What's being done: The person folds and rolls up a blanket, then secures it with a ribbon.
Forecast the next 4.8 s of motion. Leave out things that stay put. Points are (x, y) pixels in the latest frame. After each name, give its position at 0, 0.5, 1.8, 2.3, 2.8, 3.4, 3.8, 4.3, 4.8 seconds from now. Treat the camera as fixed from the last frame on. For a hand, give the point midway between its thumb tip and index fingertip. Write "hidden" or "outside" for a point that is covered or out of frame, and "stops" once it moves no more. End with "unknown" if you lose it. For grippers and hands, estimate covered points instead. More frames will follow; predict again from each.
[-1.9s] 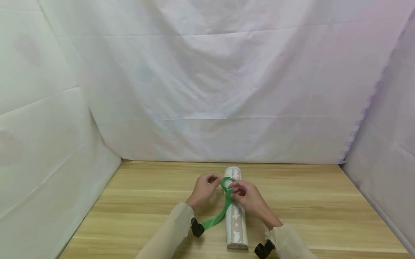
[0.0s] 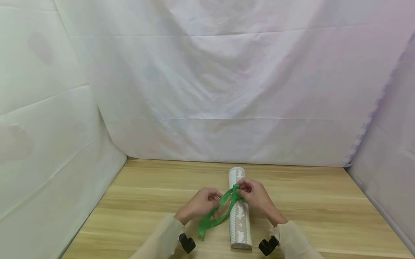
left hand: (222, 203) (242, 222) (244, 210) (235, 190) (236, 189) (236, 190) (243, 200) (240, 200) (242, 203)
right hand: (237, 191) (238, 189) (237, 191) (236, 191) (235, 193) (238, 206) (241, 206) (247, 206) (247, 203)

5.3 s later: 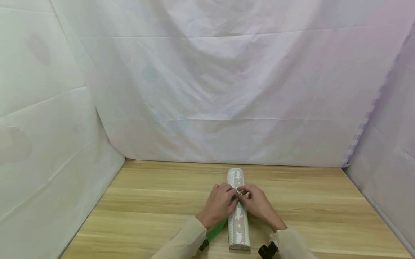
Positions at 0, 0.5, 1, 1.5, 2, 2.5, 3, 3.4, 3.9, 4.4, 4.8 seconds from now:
left hand: (240, 200) (237, 197) (235, 196) (233, 194) (234, 195) (234, 196) (235, 195) (235, 194) (234, 193) (232, 192) (230, 191)
right hand: (239, 195) (238, 196) (237, 196) (236, 198) (240, 196) (238, 196) (238, 195) (240, 193) (242, 193) (245, 190) (248, 188)

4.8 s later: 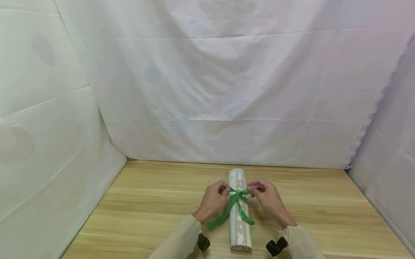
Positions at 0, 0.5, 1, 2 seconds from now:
left hand: (231, 192) (228, 192) (224, 195) (222, 196)
right hand: (250, 188) (255, 189) (259, 195) (258, 196)

